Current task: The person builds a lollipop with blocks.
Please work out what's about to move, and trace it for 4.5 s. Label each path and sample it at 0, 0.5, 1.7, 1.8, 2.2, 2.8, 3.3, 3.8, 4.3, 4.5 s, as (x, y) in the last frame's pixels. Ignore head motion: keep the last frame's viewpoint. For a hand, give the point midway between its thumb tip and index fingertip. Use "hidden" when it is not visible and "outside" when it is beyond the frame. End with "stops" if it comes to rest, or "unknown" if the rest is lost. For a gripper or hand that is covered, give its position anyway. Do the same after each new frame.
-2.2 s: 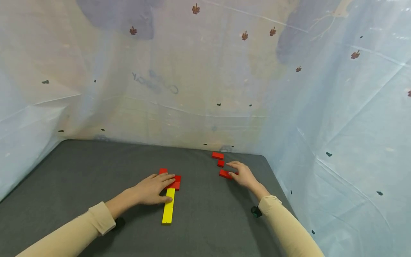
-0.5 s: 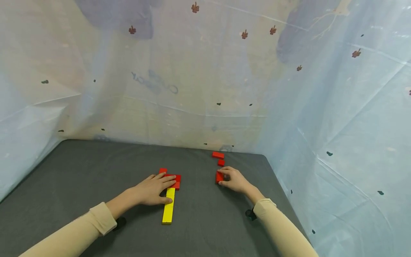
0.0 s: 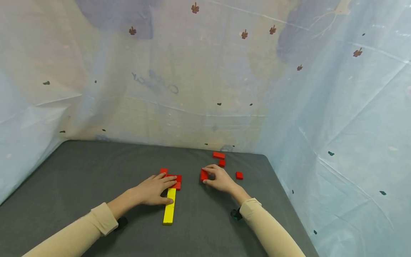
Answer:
red rectangular block: (204, 176) (191, 176) (185, 177) stops
right hand: (200, 176) (187, 176) (179, 179) unknown

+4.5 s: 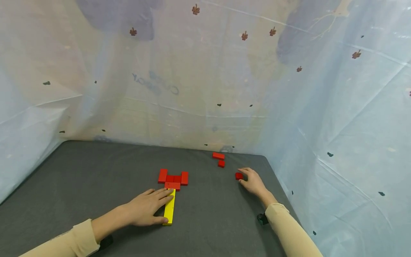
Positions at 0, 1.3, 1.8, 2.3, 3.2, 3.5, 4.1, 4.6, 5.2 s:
small red cube block: (239, 176) (223, 171) (203, 168) (185, 167) (171, 172) stops
left hand: (168, 211) (168, 210) (166, 202) (164, 194) unknown
right hand: (236, 175) (220, 172) (201, 168) (182, 167) (168, 171) (168, 172) (173, 169) (200, 162) (219, 163)

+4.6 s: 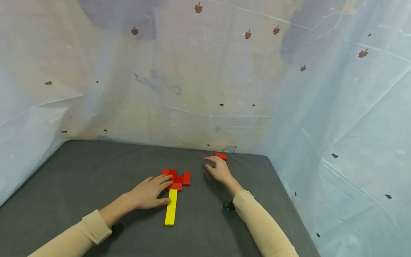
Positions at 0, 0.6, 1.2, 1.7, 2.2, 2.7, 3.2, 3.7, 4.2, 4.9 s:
small red cube block: (224, 164) (223, 163) (223, 164) (217, 162) (203, 162) (191, 166) (182, 170) (180, 172) stops
right hand: (202, 162) (221, 163) (221, 165) (214, 163) (201, 163) (188, 167) (179, 171) (177, 173) (177, 174) (183, 177)

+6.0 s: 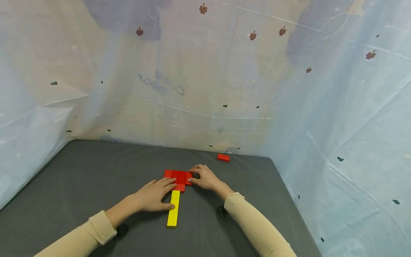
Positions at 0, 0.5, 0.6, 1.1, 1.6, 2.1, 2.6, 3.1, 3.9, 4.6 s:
red rectangular block: (223, 157) (223, 157) (223, 157) (223, 157) (223, 157) (223, 158) (221, 160) (210, 161) (187, 165) (180, 167)
right hand: (186, 177) (195, 168) (199, 166) (219, 160) (223, 159) (223, 159) (221, 161) (208, 162) (185, 166) (179, 168)

